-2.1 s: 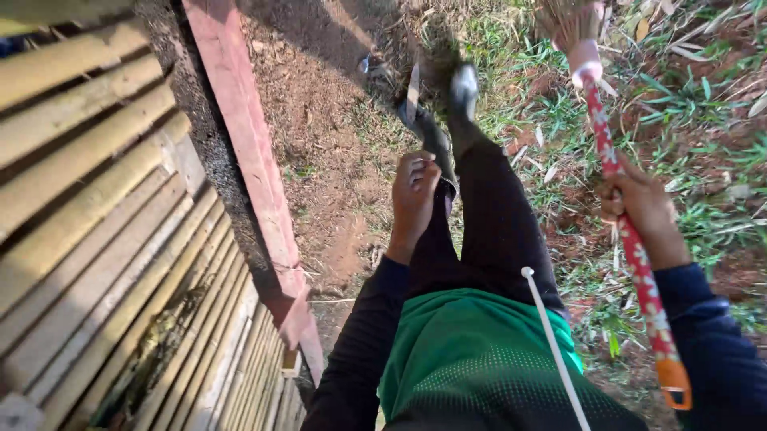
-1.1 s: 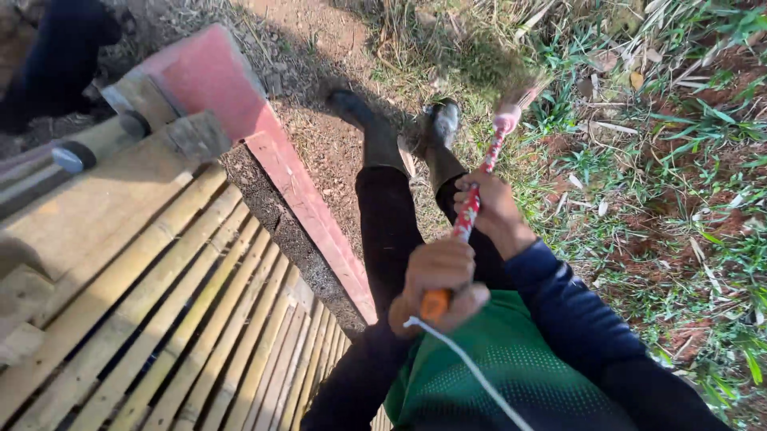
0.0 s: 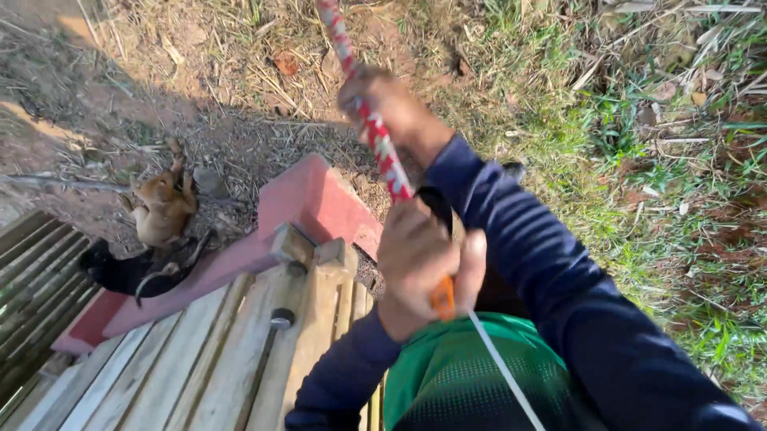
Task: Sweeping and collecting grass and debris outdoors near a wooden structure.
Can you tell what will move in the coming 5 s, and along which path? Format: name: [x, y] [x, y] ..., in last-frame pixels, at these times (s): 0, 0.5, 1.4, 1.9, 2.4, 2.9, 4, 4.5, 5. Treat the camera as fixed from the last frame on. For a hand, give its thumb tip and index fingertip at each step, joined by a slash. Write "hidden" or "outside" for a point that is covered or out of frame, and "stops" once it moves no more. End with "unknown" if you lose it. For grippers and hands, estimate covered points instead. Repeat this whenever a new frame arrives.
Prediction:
broom with red floral handle: [357, 93] [424, 144] [296, 198] [512, 313] [538, 311] [549, 347] [258, 335] [251, 291] [302, 212]
left hand: [470, 234]/[444, 269] [406, 255]/[376, 272] [353, 327]/[347, 347] outside [575, 426]/outside outside outside [309, 395]/[317, 411] [259, 380]/[272, 387]
right hand: [353, 90]/[347, 96] [420, 146]/[426, 151] [298, 197]/[300, 198] [477, 290]/[473, 289] [495, 280]/[493, 278] [504, 320]/[499, 316] [255, 315]/[256, 300] [274, 275]/[280, 276] [342, 186]/[346, 187]

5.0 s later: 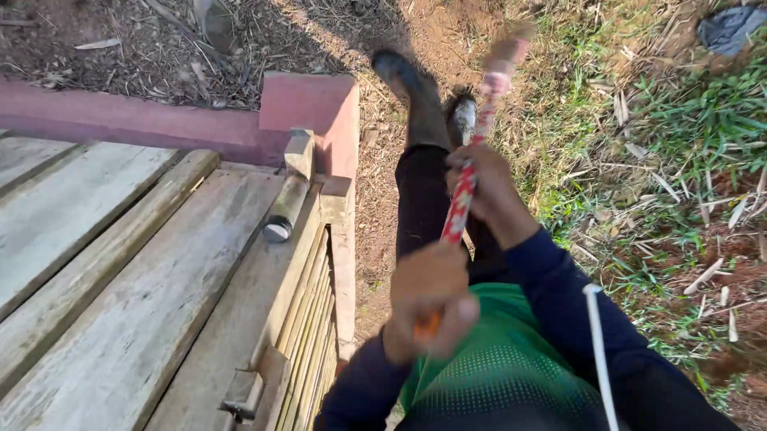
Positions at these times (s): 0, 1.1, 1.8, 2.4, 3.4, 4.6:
broom with red floral handle: [475, 156] outside outside outside outside outside
left hand: [467, 299]/[445, 309] [134, 71]/[159, 125] outside unknown
right hand: [455, 148]/[455, 151] [228, 9]/[239, 8] outside outside outside outside

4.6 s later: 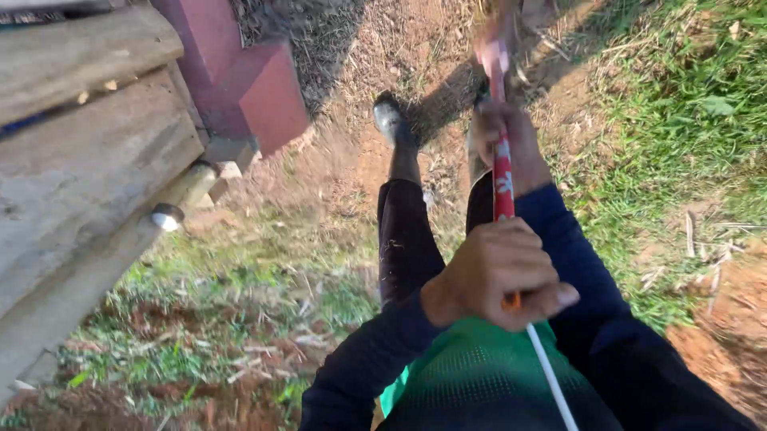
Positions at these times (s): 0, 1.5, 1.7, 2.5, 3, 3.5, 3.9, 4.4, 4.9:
broom with red floral handle: [499, 120] outside outside outside outside hidden hidden hidden hidden
left hand: [573, 289]/[534, 285] outside unknown
right hand: [489, 105]/[502, 116] outside outside outside outside outside outside unknown

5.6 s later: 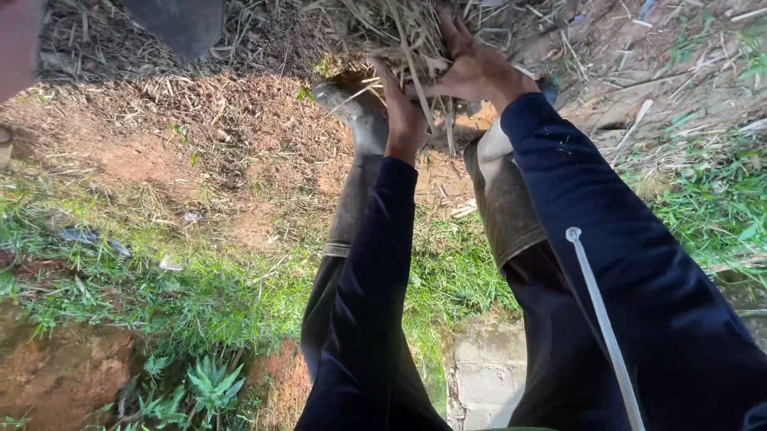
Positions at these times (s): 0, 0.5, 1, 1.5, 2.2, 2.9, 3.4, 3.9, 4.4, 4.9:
bundle of dry grass and debris: [401, 36] [595, 88] [740, 295] outside outside outside outside hidden outside hidden
left hand: [391, 69]/[383, 59] [523, 170]/[517, 143] outside/[714, 364] outside outside outside unknown
right hand: [419, 99]/outside [551, 174]/[561, 145] [599, 279]/[593, 263] outside outside outside outside outside outside outside

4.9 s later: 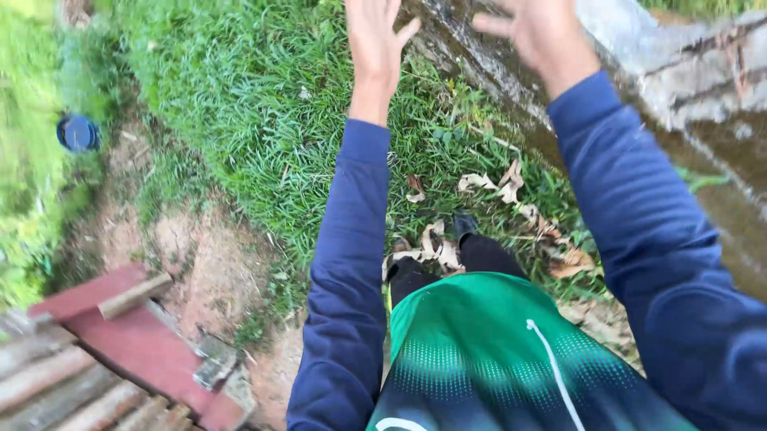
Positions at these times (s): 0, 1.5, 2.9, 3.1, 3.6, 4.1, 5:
left hand: outside outside/[601, 428] outside outside outside outside outside

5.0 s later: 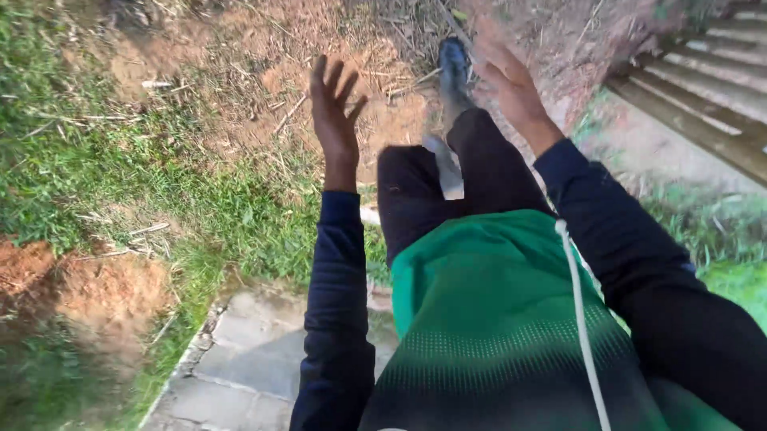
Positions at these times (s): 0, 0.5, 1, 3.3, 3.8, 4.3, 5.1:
broom with red floral handle: hidden hidden hidden outside outside outside [343, 91]
long gray wooden stick: [453, 22] [453, 22] [453, 22] hidden outside outside hidden
left hand: [315, 84]/[323, 60] outside outside outside outside [377, 37]/outside [404, 257]/[401, 246]
right hand: [486, 73]/[483, 46] outside [427, 39]/[431, 42] unknown

